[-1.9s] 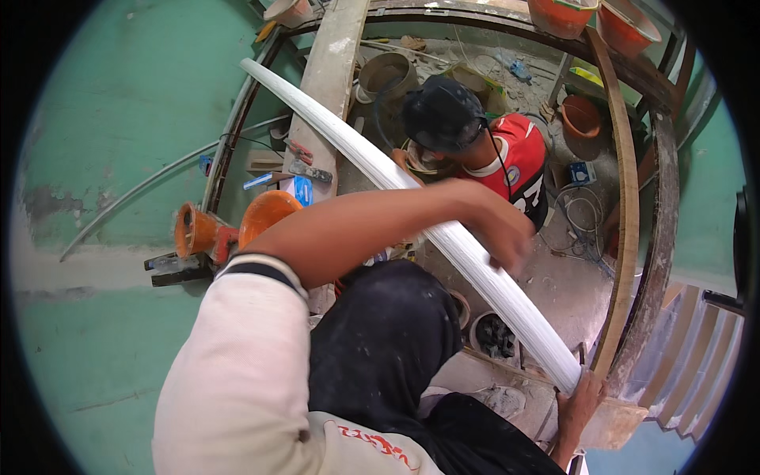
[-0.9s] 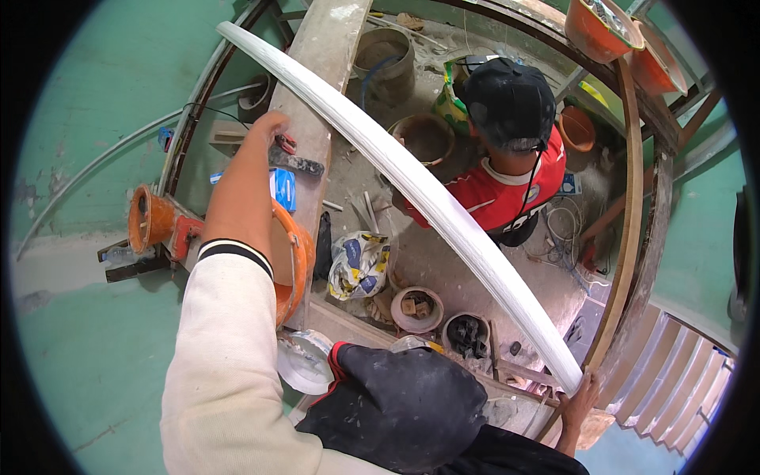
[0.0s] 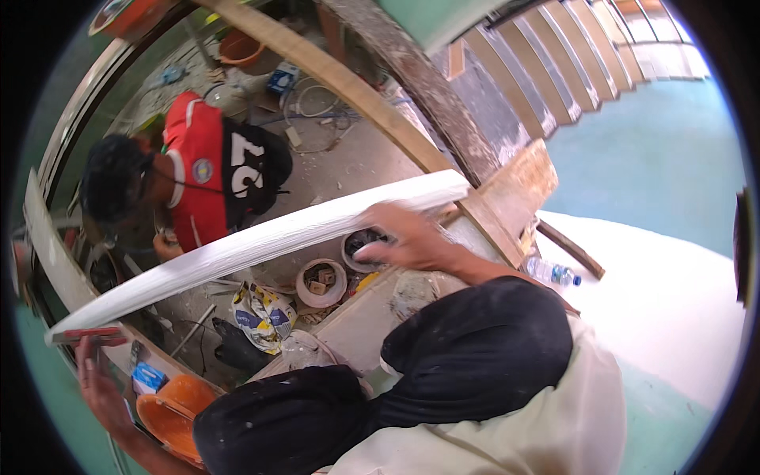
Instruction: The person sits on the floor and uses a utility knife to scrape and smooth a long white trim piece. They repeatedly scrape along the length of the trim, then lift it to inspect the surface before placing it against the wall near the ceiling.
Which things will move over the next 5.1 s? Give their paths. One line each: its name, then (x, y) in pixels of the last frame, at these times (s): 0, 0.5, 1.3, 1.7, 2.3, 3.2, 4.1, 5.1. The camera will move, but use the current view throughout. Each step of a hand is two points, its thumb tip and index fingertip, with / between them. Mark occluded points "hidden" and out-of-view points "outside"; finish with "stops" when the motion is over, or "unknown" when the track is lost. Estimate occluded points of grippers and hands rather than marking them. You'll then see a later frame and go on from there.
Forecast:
long white trim piece: (247, 247) (351, 221) (287, 229) (288, 228) (289, 228) (281, 230) (268, 237) (271, 236)
red utility knife: (90, 337) (479, 201) (460, 218) (472, 211) (475, 211) (460, 211) (509, 206) (455, 216)
left hand: (87, 361)/(85, 336) (336, 272)/(353, 250) (319, 241)/(342, 192) (321, 241)/(342, 192) (320, 241)/(342, 192) (321, 240)/(342, 191) (329, 239)/(343, 191) (331, 239)/(330, 202)
right hand: (362, 262)/(358, 225) (364, 245)/(339, 220) (458, 225)/(464, 215) (472, 218)/(474, 211) (475, 215)/(482, 215) (464, 213)/(473, 213) (504, 205)/(508, 205) (455, 220)/(457, 219)

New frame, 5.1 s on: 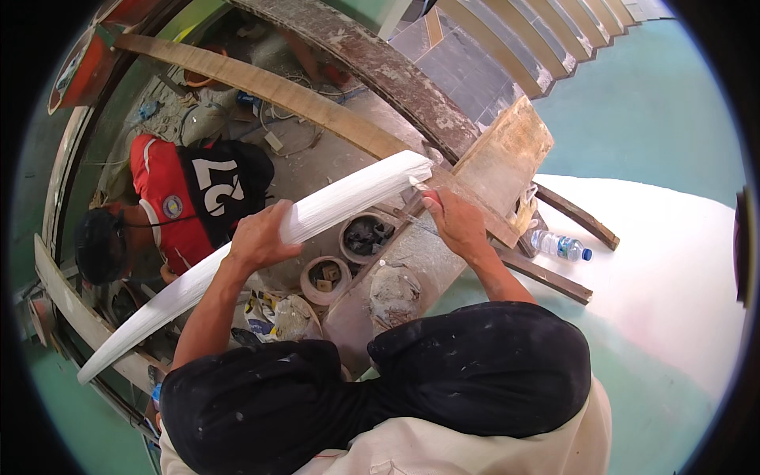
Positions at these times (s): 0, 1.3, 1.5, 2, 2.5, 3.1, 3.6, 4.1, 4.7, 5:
red utility knife: (429, 196) (439, 190) (430, 193) (453, 184) (450, 184) (443, 185) (431, 189) (466, 177) (466, 177) (472, 176)
right hand: (427, 201)/(434, 199) (438, 195)/(442, 191) (428, 200)/(434, 193) (446, 193)/(451, 189) (445, 188)/(451, 186) (440, 193)/(449, 190) (433, 194)/(440, 189) (456, 183)/(461, 180) (456, 188)/(462, 187) (468, 181)/(474, 181)

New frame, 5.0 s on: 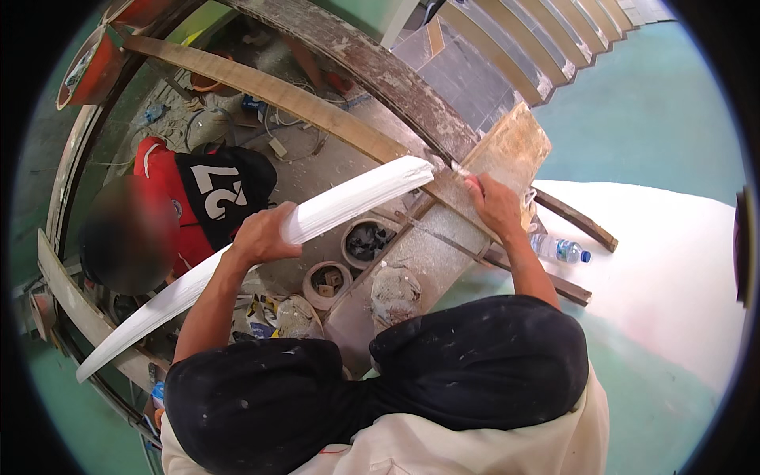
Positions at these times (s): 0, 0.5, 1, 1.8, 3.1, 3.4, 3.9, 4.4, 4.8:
red utility knife: (470, 179) (433, 189) (457, 184) (456, 176) (438, 187) (462, 176) (460, 177) (421, 202) (421, 201)
right hand: (466, 184)/(472, 185) (433, 195)/(438, 190) (455, 190)/(463, 189) (455, 184)/(464, 184) (442, 188)/(448, 186) (452, 185)/(460, 184) (456, 181)/(461, 183) (418, 206)/(427, 202) (420, 206)/(429, 203)

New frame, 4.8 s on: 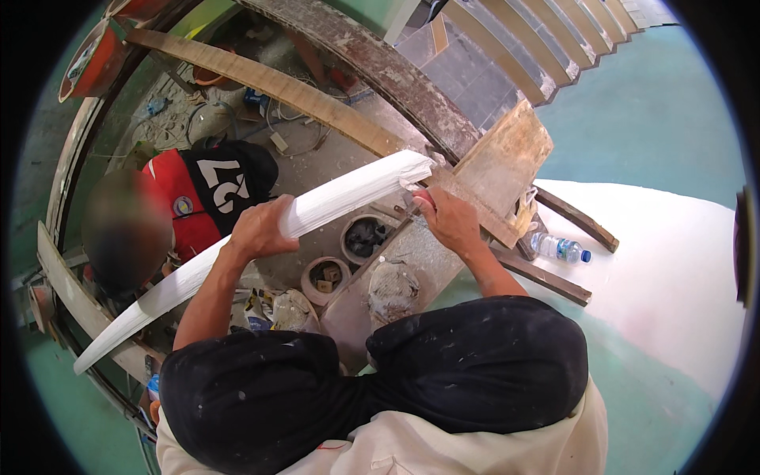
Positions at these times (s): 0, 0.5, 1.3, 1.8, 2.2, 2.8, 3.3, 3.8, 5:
red utility knife: (422, 196) (443, 184) (432, 189) (433, 186) (451, 183) (457, 184) (433, 195) (443, 187) (448, 182)
right hand: (421, 201)/(430, 198) (434, 195)/(440, 194) (430, 193)/(435, 189) (432, 193)/(440, 189) (439, 191)/(447, 189) (445, 188)/(453, 186) (436, 195)/(444, 191) (441, 194)/(448, 191) (444, 190)/(452, 188)

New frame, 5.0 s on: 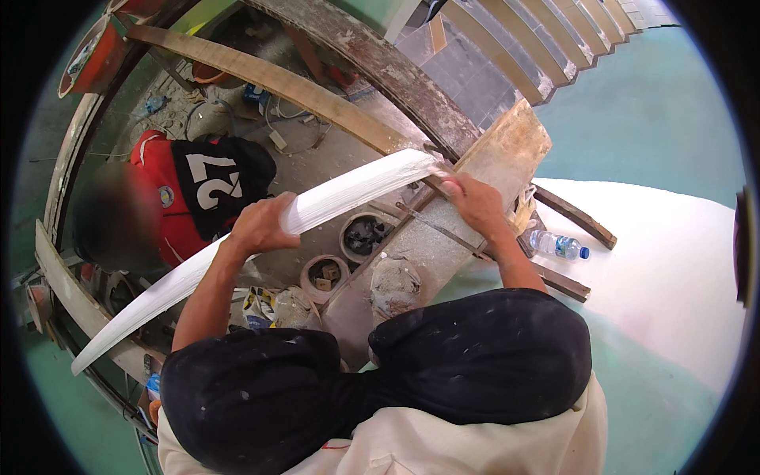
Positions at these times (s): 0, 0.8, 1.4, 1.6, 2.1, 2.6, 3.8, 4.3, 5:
long white trim piece: (235, 242) (235, 241) (235, 244) (250, 240) (229, 245) (221, 270) (181, 289) (215, 291) (211, 280)
red utility knife: (449, 179) (435, 186) (486, 179) (486, 187) (534, 160) (518, 89) (367, 160) (301, 204) (319, 210)
left hand: (296, 238)/(295, 203) (295, 238)/(294, 203) (293, 240)/(290, 201) (301, 238)/(292, 202) (306, 227)/(291, 168) (341, 217)/(335, 182) (285, 222)/(292, 214) (258, 266)/(264, 247) (258, 240)/(256, 234)
right hand: (446, 187)/(453, 186) (436, 190)/(443, 187) (476, 179)/(477, 176) (472, 184)/(482, 182) (529, 161)/(527, 160) (512, 90)/(511, 90) (372, 178)/(374, 163) (306, 217)/(309, 207) (323, 213)/(323, 201)

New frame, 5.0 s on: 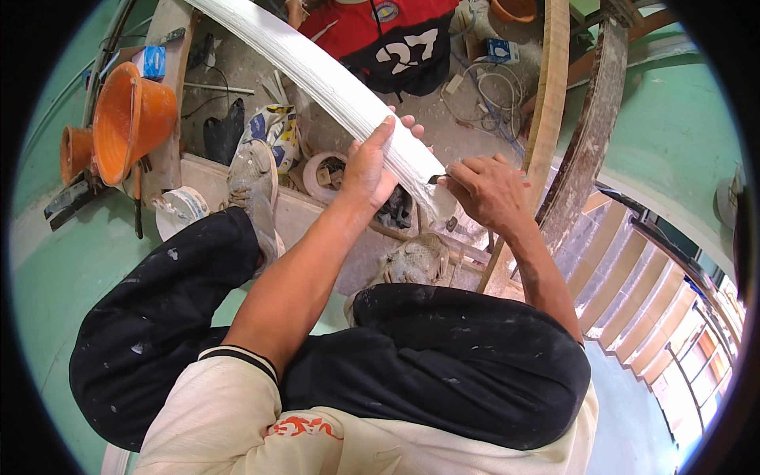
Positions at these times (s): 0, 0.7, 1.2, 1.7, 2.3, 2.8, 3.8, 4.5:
red utility knife: (448, 179) (449, 181) (453, 184) (473, 204) (460, 194) (453, 185) (466, 203) (448, 181)
right hand: (445, 184)/(459, 181) (450, 185)/(465, 184) (455, 187)/(470, 187) (470, 205)/(484, 204) (460, 198)/(473, 197) (452, 189)/(468, 189) (461, 205)/(477, 202) (447, 186)/(466, 185)

